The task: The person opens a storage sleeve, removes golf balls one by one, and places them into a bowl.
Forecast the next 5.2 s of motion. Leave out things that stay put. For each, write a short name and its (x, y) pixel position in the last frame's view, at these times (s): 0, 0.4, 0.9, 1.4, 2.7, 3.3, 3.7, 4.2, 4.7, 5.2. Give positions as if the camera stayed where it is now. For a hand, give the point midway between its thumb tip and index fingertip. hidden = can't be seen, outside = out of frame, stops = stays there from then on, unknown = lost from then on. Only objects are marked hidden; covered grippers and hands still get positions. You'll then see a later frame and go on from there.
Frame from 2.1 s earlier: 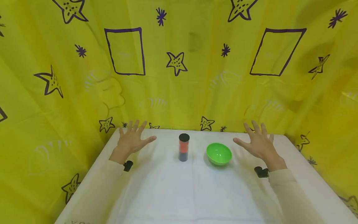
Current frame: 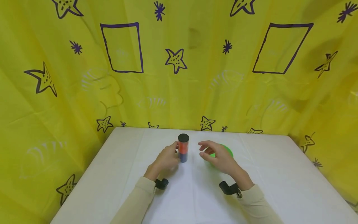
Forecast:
clear plastic tube: (183, 149) (183, 150) (188, 151) (190, 152) (192, 151) (190, 152) (188, 154) (183, 149) (180, 146) (180, 144)
black round lid: (183, 138) (185, 140) (194, 146) (201, 149) (204, 148) (203, 148) (201, 150) (201, 150) (197, 160) (192, 170)
orange golf ball: (183, 144) (184, 146) (190, 151) (194, 150) (197, 149) (195, 150) (194, 152) (189, 148) (186, 144) (186, 142)
orange golf ball: (183, 151) (183, 152) (187, 154) (189, 153) (189, 151) (187, 153) (185, 154) (180, 151) (177, 146) (176, 145)
blue golf ball: (183, 157) (183, 158) (183, 156) (183, 156) (182, 154) (180, 154) (178, 155) (173, 152) (171, 149) (170, 148)
left hand: (182, 152) (187, 152) (192, 154) (193, 155) (193, 153) (191, 156) (190, 157) (184, 154) (182, 149) (181, 147)
right hand: (202, 150) (201, 150) (200, 149) (202, 149) (205, 148) (204, 149) (203, 151) (203, 152) (198, 160) (195, 171)

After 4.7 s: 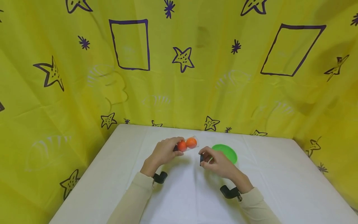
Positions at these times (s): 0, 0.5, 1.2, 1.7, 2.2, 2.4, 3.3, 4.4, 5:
black round lid: (202, 160) (196, 170) (196, 173) stops
orange golf ball: (191, 143) (191, 141) (191, 143) (193, 144) (194, 144) (193, 144) (197, 147) (206, 149) (207, 149)
orange golf ball: (182, 146) (181, 145) (182, 145) (183, 147) (184, 145) (183, 144) (185, 145) (194, 147) (195, 147)
blue golf ball: (176, 148) (175, 147) (176, 148) (176, 149) (177, 147) (176, 146) (178, 145) (183, 145) (184, 145)
right hand: (203, 161) (199, 171) (199, 173) (199, 175) (200, 162) (201, 158) (203, 151) (206, 150) (207, 151)

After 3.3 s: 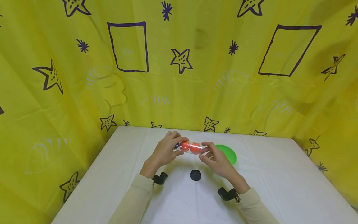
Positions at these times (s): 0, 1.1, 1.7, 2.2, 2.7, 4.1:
orange golf ball: (196, 148) (205, 149) (205, 150) (206, 149) (209, 147) (225, 145)
orange golf ball: (185, 146) (193, 147) (194, 147) (194, 147) (190, 146) (184, 146)
right hand: (202, 151) (205, 151) (207, 151) (208, 151) (212, 149) (228, 146)

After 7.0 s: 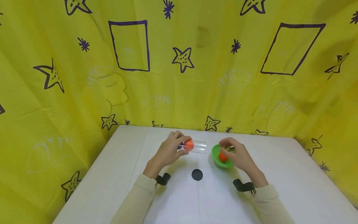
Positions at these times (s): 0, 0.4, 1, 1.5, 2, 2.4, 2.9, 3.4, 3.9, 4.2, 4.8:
orange golf ball: (189, 146) (191, 147) (203, 149) (209, 149) (210, 150) (211, 150) (213, 149) (218, 146) (215, 148) (215, 147) (223, 144)
blue golf ball: (181, 146) (183, 147) (191, 147) (197, 147) (200, 148) (200, 147) (200, 147) (202, 147) (204, 149) (201, 148) (197, 147)
right hand: (223, 147) (210, 152) (210, 152) (211, 152) (211, 153) (212, 153) (214, 151) (220, 148) (217, 150) (217, 150) (225, 146)

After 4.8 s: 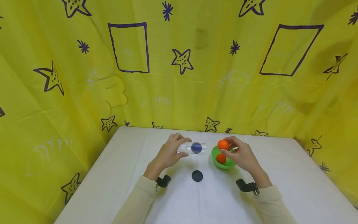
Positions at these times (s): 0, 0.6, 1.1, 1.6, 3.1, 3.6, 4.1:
orange golf ball: (223, 145) (229, 145) (231, 149) (231, 152) (228, 160) stops
blue golf ball: (196, 148) (189, 147) (182, 147) (180, 148) (181, 147) (184, 148) (195, 149)
right hand: (225, 147) (232, 146) (233, 149) (233, 153) (229, 148) (213, 154) (211, 154)

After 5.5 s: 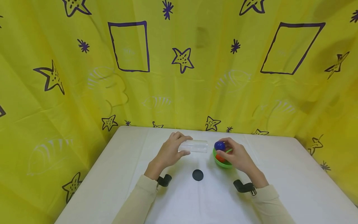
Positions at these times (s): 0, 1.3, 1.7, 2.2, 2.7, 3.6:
clear plastic tube: (194, 146) (195, 146) (195, 146) (195, 145) (193, 143) (187, 150)
right hand: (221, 147) (227, 147) (227, 148) (228, 147) (226, 147) (234, 146)

